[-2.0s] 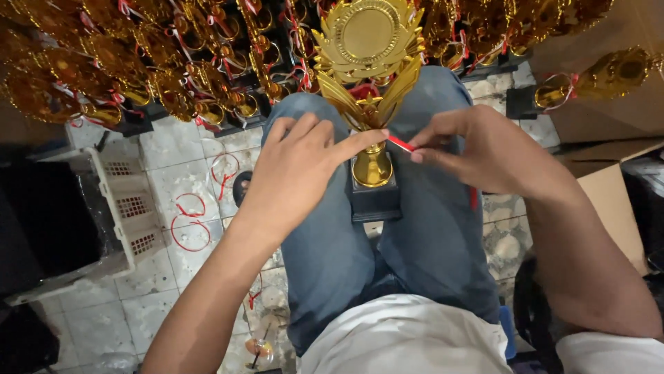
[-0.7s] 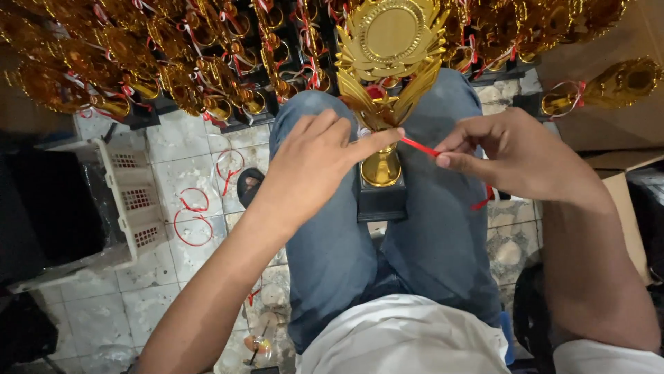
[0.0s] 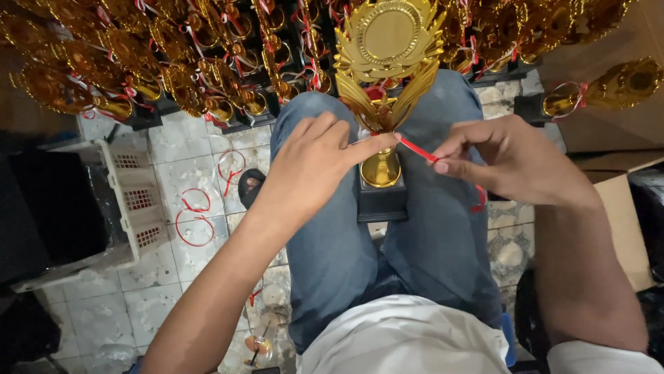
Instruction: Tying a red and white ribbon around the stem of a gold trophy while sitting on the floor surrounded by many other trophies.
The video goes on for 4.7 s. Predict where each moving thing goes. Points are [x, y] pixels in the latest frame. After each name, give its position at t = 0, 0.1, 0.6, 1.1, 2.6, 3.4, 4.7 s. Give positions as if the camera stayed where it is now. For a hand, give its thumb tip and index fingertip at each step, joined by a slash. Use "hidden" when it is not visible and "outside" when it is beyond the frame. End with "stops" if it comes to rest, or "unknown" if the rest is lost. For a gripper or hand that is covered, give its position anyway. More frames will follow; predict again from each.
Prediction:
red and white ribbon: [412, 146] [408, 149] [399, 134] [381, 136] [369, 139] [385, 134] [381, 136]
left hand: [356, 157]/[393, 132] [352, 157]/[393, 133] [361, 160]/[380, 138] [353, 163]/[355, 150] [364, 165]/[371, 160] [386, 139]/[377, 133] [351, 137]/[351, 144]
right hand: [442, 171]/[437, 169] [433, 176]/[425, 169] [395, 137]/[393, 128] [395, 137]/[423, 128] [381, 139]/[398, 125] [387, 141]/[408, 123] [399, 132]/[421, 119]

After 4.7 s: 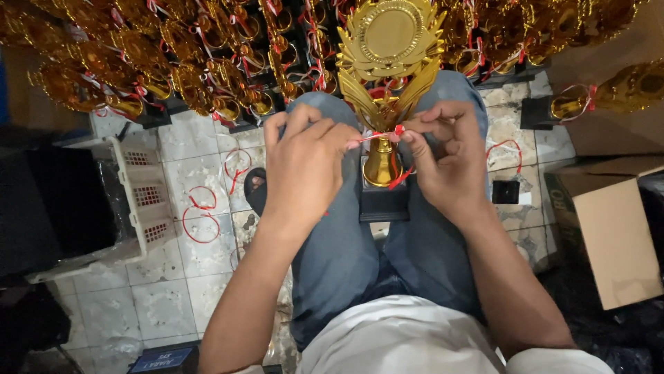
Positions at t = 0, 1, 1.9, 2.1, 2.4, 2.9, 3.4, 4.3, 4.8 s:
red and white ribbon: [386, 135] [381, 137] [379, 137] [380, 137] [379, 136] [401, 137] [399, 136] [398, 132] [393, 131]
left hand: [356, 136]/[356, 143] [347, 169]/[351, 166] [343, 178]/[348, 168] [345, 177]/[350, 167] [333, 177]/[339, 169] [402, 148]/[409, 140] [394, 141]/[402, 138] [393, 139]/[366, 109] [400, 137]/[373, 114]
right hand: [404, 132]/[426, 119] [401, 133]/[422, 115] [400, 132]/[420, 111] [402, 134]/[420, 112] [402, 135]/[420, 111] [405, 140]/[422, 114] [407, 143]/[418, 122] [398, 139]/[413, 122] [398, 134]/[391, 120]

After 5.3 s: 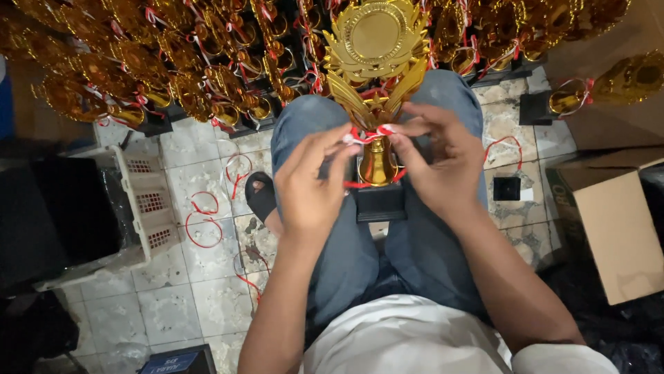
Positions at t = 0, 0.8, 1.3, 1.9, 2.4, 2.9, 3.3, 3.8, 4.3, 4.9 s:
red and white ribbon: [369, 135] [384, 147] [368, 152] [383, 145] [379, 147] [374, 149] [373, 145] [400, 139] [402, 137] [383, 135]
gold trophy with black base: [377, 104] [382, 116] [402, 116] [395, 112] [391, 114] [390, 115] [378, 118] [377, 107] stops
left hand: [358, 147]/[353, 127] [307, 187]/[320, 183] [293, 172]/[293, 152] [360, 162]/[364, 153] [353, 162]/[367, 158] [352, 155]/[358, 155] [350, 148]/[356, 151] [351, 144]/[390, 128] [350, 154]/[381, 127] [339, 145]/[375, 128]
right hand: [387, 134]/[402, 105] [508, 159]/[491, 158] [469, 127]/[448, 115] [417, 153]/[412, 148] [410, 150]/[411, 150] [421, 151]/[409, 144] [414, 139]/[421, 146] [447, 147]/[437, 151] [515, 127]/[506, 119] [402, 140]/[402, 134]

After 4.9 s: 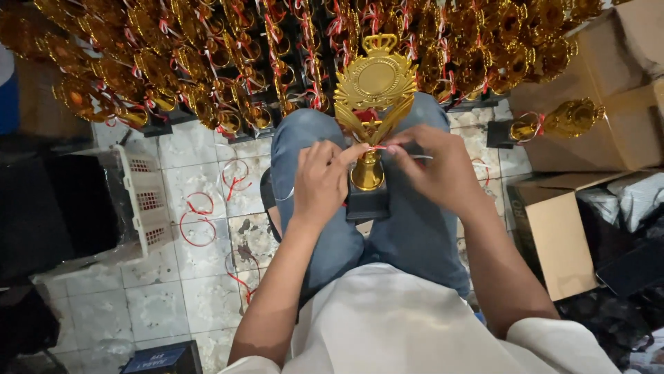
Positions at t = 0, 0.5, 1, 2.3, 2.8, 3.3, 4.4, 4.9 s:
right hand: [391, 152]/[391, 147] [392, 146]/[389, 153] [394, 146]/[396, 142] [394, 162]/[397, 150] [393, 152]/[391, 149] [403, 140]/[400, 137] [420, 130]/[410, 150] [424, 151]/[427, 161]

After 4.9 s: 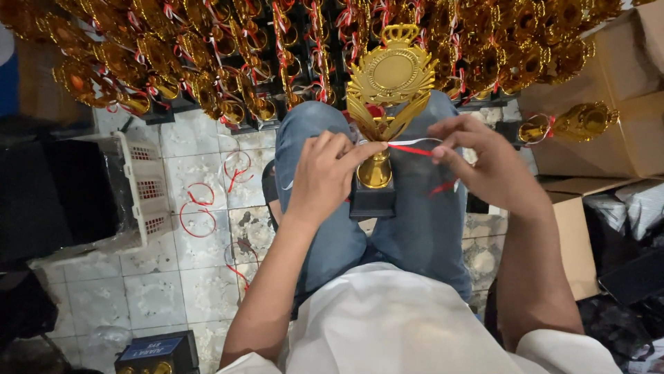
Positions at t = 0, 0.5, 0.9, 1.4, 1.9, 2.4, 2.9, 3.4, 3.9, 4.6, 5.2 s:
red and white ribbon: [399, 148] [385, 145] [394, 150] [394, 152] [396, 151] [397, 149] [406, 154] [414, 158] [399, 154] [399, 157] [398, 160]
right hand: [434, 153]/[438, 163] [396, 148]/[402, 142] [400, 153]/[400, 153] [404, 161]/[402, 164] [408, 160]/[410, 163] [415, 155]/[420, 148] [438, 163]/[427, 161] [486, 187]/[479, 178] [406, 160]/[401, 159] [427, 174]/[421, 172] [429, 178]/[413, 175]

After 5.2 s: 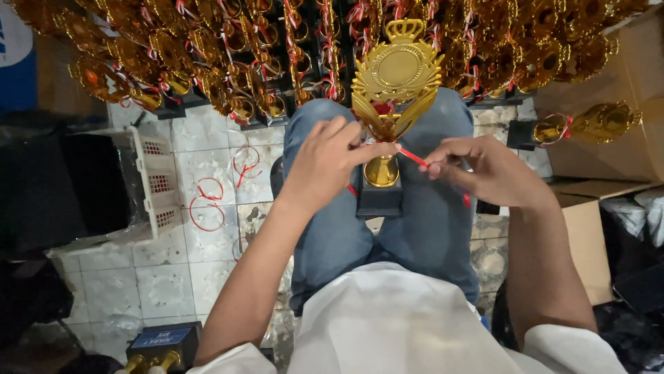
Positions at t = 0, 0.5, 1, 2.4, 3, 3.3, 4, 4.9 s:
red and white ribbon: [408, 154] [414, 143] [410, 142] [403, 153] [381, 144] [383, 143] [381, 146] [373, 148]
left hand: [363, 153]/[395, 143] [365, 155]/[399, 147] [359, 152]/[398, 147] [364, 152]/[395, 146] [370, 160]/[374, 151] [371, 157]/[371, 151] [354, 172]/[357, 169] [353, 177]/[359, 177]
right hand: [439, 173]/[423, 170] [453, 151]/[442, 145] [426, 143]/[420, 120] [410, 155]/[402, 156] [391, 146]/[384, 136] [392, 145]/[411, 141] [393, 144]/[416, 131] [378, 147]/[391, 131]

